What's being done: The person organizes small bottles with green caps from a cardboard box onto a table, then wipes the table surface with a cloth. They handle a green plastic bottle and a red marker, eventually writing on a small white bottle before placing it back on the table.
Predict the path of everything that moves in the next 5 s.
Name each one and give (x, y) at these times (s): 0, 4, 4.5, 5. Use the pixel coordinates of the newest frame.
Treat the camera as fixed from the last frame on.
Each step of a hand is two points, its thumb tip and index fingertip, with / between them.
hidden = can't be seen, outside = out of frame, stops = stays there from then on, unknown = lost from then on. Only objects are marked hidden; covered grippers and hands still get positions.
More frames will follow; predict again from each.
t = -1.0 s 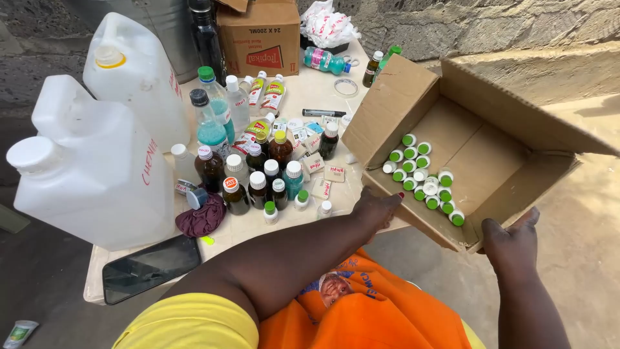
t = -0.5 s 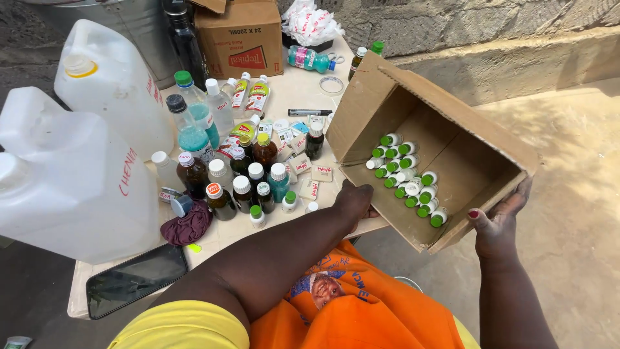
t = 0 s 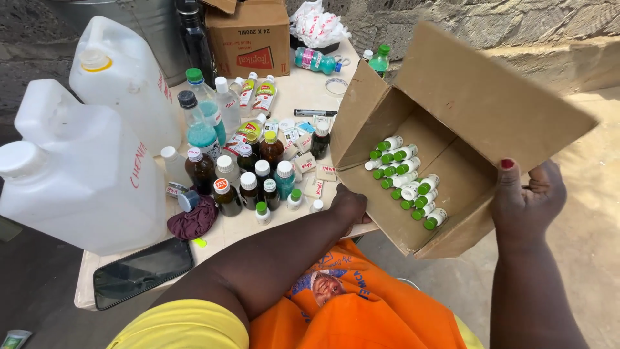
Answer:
large open cardboard box: (441, 155) hidden (452, 193) (450, 196)
red marker: hidden (374, 34) (394, 131) (381, 137)
left hand: (366, 198)/(357, 188) (372, 46)/(363, 50) (398, 169)/(380, 150) (381, 167)/(375, 163)

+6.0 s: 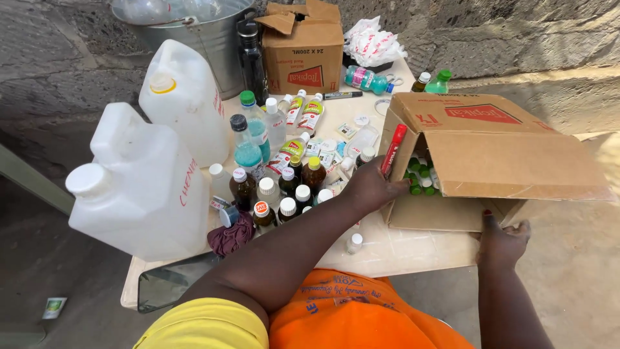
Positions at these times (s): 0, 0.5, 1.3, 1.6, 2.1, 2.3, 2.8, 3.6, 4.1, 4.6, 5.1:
large open cardboard box: (465, 160) (438, 171) (471, 172) (460, 189) (446, 175) (460, 180) (472, 173) (468, 166) (462, 164) (455, 164) (445, 163)
red marker: (390, 155) (395, 184) (268, 253) (273, 251) (283, 265) stops
left hand: (408, 185)/(399, 170) (405, 220)/(388, 205) (265, 264)/(269, 249) (268, 265)/(272, 253) (276, 276)/(281, 264) stops
right hand: (488, 213)/(510, 223) (433, 199)/(438, 184) (501, 238)/(518, 246) (473, 196)/(556, 181) (485, 183)/(508, 161) (401, 204)/(449, 192) (393, 197)/(400, 186) (386, 191)/(396, 183) (418, 197)/(459, 203) (473, 159)/(496, 107) (466, 149)/(482, 119)

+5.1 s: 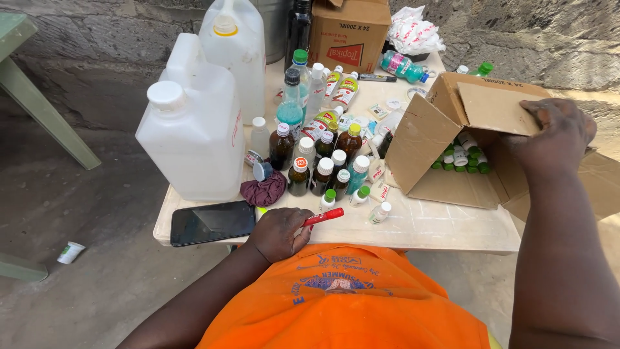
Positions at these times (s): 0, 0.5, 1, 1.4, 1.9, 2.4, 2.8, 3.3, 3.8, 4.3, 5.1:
large open cardboard box: (480, 145) (481, 144) (484, 142) (492, 143) (489, 144) (487, 145) (500, 144) (491, 143) (484, 143) (487, 146) (497, 147)

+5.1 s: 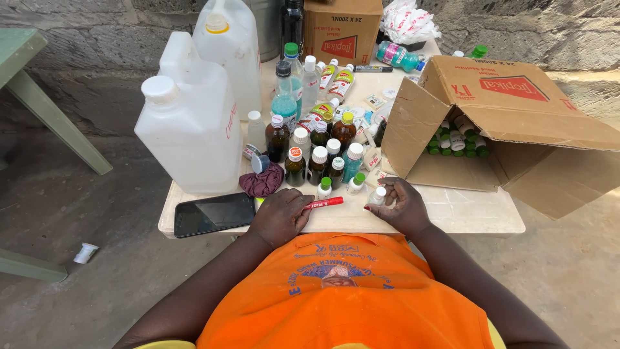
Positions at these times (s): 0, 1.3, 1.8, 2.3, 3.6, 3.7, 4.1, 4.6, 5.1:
large open cardboard box: (481, 126) (481, 126) (481, 126) (481, 126) (506, 158) (511, 170) (516, 177) (528, 173) (548, 169)
bunch of small white bottles with green caps: hidden hidden hidden hidden hidden hidden hidden (492, 147) (515, 138)
left hand: (307, 207)/(312, 198) (308, 206)/(309, 201) (303, 207)/(309, 202) (270, 188)/(275, 180) (265, 201)/(267, 190) (266, 201)/(267, 190) (299, 207)/(304, 189) (344, 200)/(351, 188) (487, 221)/(519, 194)
right hand: (369, 207)/(382, 181) (375, 199)/(382, 185) (436, 191)/(433, 193) (436, 209)/(437, 208) (580, 107)/(581, 108) (586, 115)/(591, 118) (609, 143)/(618, 168) outside outside

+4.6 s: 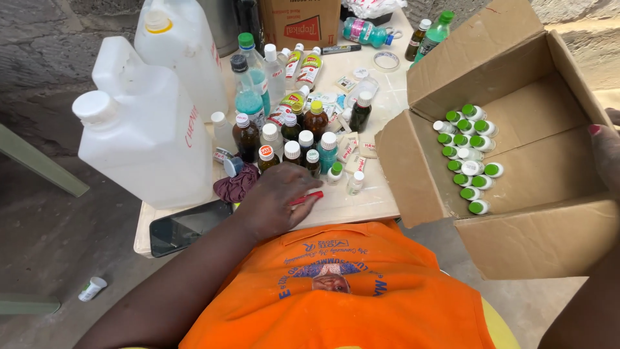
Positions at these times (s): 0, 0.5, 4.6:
large open cardboard box: (504, 141) (517, 140) hidden
bunch of small white bottles with green caps: (467, 118) (486, 109) hidden
left hand: (317, 197)/(323, 184) (467, 196)/(495, 165) (282, 123)/(294, 108)
right hand: (599, 128)/(604, 116) (602, 150)/(614, 129) unknown

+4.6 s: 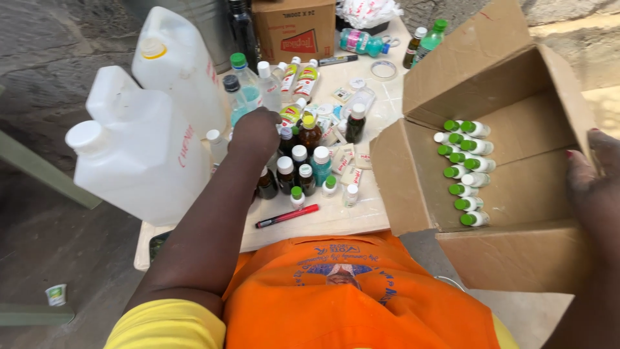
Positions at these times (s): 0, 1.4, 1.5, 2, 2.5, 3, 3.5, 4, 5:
large open cardboard box: hidden (500, 153) (498, 152) (496, 152) (492, 154) (488, 156) (486, 151) (491, 157) (484, 158)
bunch of small white bottles with green caps: hidden (471, 134) (470, 134) (461, 117) (339, 126) (333, 125) (327, 124) stops
bunch of small white bottles with green caps: hidden hidden hidden hidden hidden (450, 146) (454, 141) (464, 146) (457, 147)
left hand: (269, 136)/(281, 120) (451, 165)/(471, 167) (452, 165)/(471, 166) (445, 156)/(470, 149) (329, 126)/(343, 121) (335, 133)/(338, 124) (430, 194)/(432, 175) (447, 187)/(461, 169) (453, 173)/(458, 174)

